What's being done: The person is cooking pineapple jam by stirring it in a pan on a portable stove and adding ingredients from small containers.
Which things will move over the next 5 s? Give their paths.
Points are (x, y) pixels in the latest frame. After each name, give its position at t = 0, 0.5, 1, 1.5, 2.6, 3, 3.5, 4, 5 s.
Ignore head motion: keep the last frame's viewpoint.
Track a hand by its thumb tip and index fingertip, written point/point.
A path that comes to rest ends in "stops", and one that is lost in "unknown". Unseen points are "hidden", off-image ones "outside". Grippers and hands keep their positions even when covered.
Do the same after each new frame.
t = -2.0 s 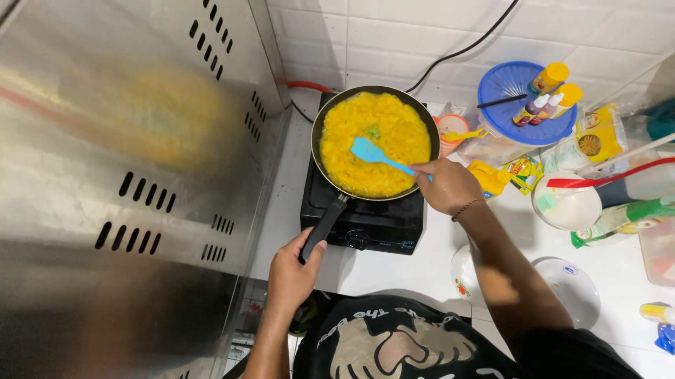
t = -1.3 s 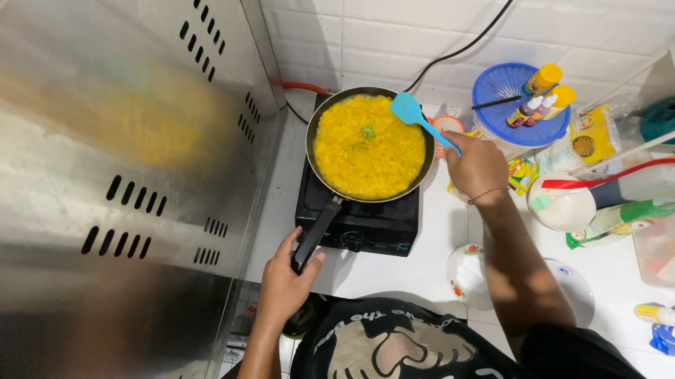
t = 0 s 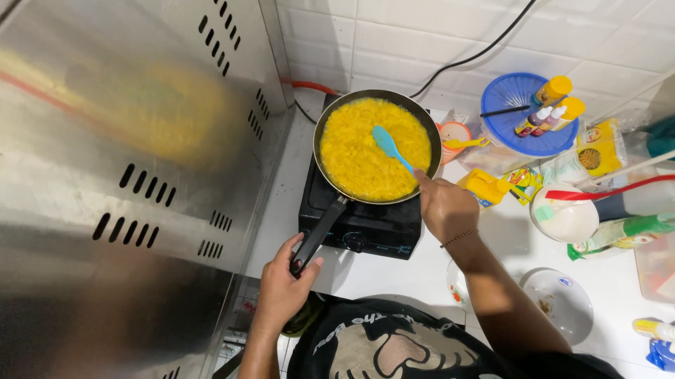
turquoise silicone spatula: (399, 157) (391, 152) (424, 140) (392, 161) (439, 149) (401, 166) (415, 158) (409, 167) (402, 153)
right hand: (425, 188)/(417, 172) (420, 186)/(411, 168) (455, 175)/(447, 155) (428, 196)/(418, 179) (466, 178)/(459, 163) (436, 196)/(426, 181) (440, 188)/(434, 173) (439, 199)/(431, 184) (453, 178)/(434, 160)

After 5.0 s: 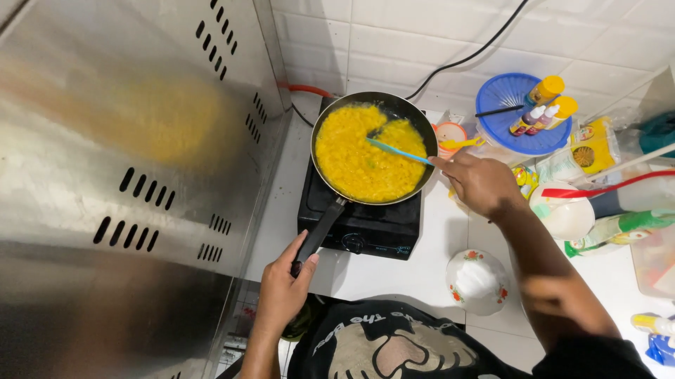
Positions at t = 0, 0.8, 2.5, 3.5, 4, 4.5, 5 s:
turquoise silicone spatula: (401, 153) (451, 208) (562, 303) stops
spice jar with dark red flip lid: hidden hidden outside (518, 256) (470, 268) (468, 248) (452, 225)
left hand: (316, 258)/(305, 231) (294, 233)/(290, 219) unknown
right hand: (452, 177)/(433, 160) (480, 251)/(475, 239) outside (501, 271)/(515, 225) (441, 273)/(461, 237) (454, 237)/(466, 222) (431, 231)/(452, 198)

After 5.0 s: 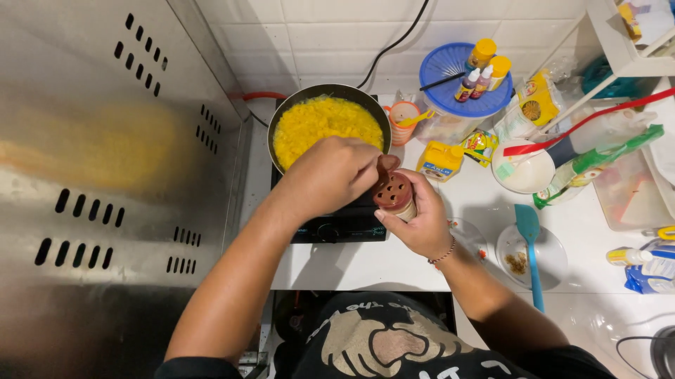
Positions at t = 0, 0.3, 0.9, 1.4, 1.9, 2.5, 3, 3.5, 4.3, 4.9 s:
spice jar with dark red flip lid: (395, 197) (390, 190) (388, 87) (367, 82) (365, 84) (366, 86) (365, 87) (365, 89) (632, 211) (668, 249)
left hand: (375, 167)/(363, 176) (363, 134)/(355, 152) (214, 289)/(199, 265) (188, 334)/(170, 310) (191, 329)/(173, 307) (192, 327)/(174, 303) (191, 326)/(176, 301) (193, 325)/(176, 300) (242, 285)/(241, 253) unknown
right hand: (382, 207)/(395, 172) (380, 211)/(391, 168) (381, 101)/(417, 24) (366, 96)/(380, 22) (364, 99)/(369, 28) (375, 98)/(365, 38) (375, 101)/(371, 29) (373, 102)/(371, 32) (622, 198)/(655, 194) (653, 239)/outside

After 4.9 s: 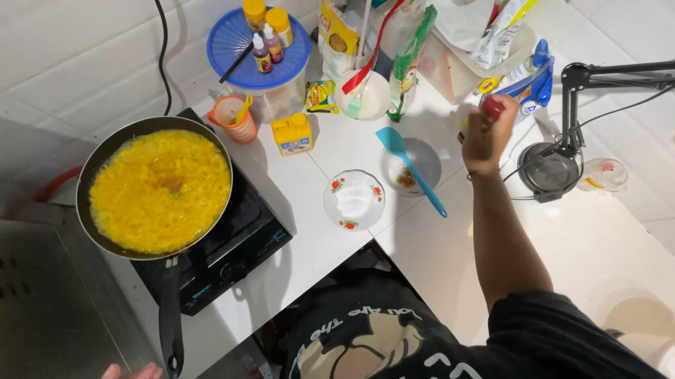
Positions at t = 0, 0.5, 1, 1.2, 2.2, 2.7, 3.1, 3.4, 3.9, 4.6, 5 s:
turquoise silicone spatula: (412, 168) (412, 168) (408, 154) (413, 144) (169, 152) (170, 136) (181, 188) (147, 118) (174, 189) (175, 195) (174, 188)
spice jar with dark red flip lid: (488, 109) (443, 118) stops
black frying pan of pineapple jam: (155, 187) (155, 187) (155, 187) (157, 183) (176, 183) (175, 183) (197, 186) (203, 186) (164, 183) (156, 192) (156, 193)
right hand: (474, 109)/(490, 96) (432, 120)/(464, 94) (422, 172)/(431, 167) (431, 163)/(437, 168) (217, 138)/(207, 139) (228, 130)/(212, 125) (239, 165)/(215, 166) (207, 110)/(187, 106) (234, 152)/(207, 165) (214, 180)/(216, 181) (224, 174)/(224, 174)

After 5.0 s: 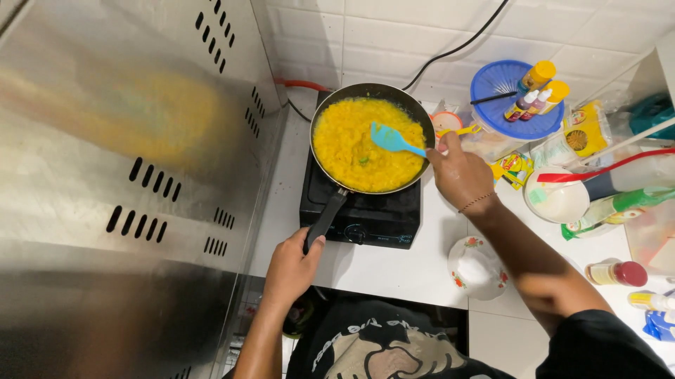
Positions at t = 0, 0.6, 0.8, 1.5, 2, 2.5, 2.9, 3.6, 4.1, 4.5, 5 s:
turquoise silicone spatula: (406, 146) (407, 156) (386, 162) (386, 163) (392, 145) (387, 159) (398, 148) (386, 76) (440, 149) (391, 154) (394, 158)
right hand: (435, 163)/(431, 163) (428, 157)/(426, 162) (412, 158)/(409, 162) (422, 169)/(414, 166) (415, 153)/(412, 151) (413, 160)/(407, 157) (427, 144)/(423, 143) (408, 66)/(410, 70) (460, 151)/(447, 150) (417, 157)/(411, 154) (421, 154)/(416, 152)

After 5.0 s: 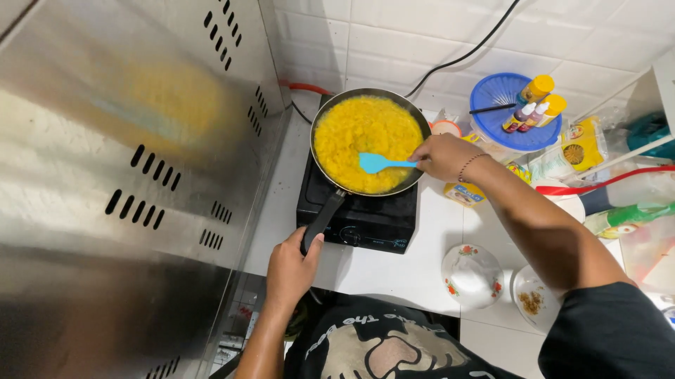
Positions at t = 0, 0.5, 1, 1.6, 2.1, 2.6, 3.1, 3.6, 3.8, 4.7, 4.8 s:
turquoise silicone spatula: (391, 163) (406, 141) (394, 142) (417, 111) (384, 168) (429, 140) (382, 170) (415, 105) (389, 122) (398, 136) (389, 145)
left hand: (319, 237)/(312, 234) (321, 236)/(319, 241) (321, 236)/(319, 237) (320, 236)/(315, 235) (319, 238)/(313, 233) (318, 239)/(309, 232) (320, 240)/(309, 231) (313, 253)/(302, 231) stops
right hand: (417, 160)/(412, 158) (431, 148)/(421, 148) (420, 153)/(419, 157) (450, 120)/(435, 114) (425, 177)/(414, 174) (452, 161)/(441, 157) (421, 186)/(410, 178) (448, 117)/(436, 116) (412, 128)/(402, 120) (419, 144)/(411, 137) (414, 151)/(405, 144)

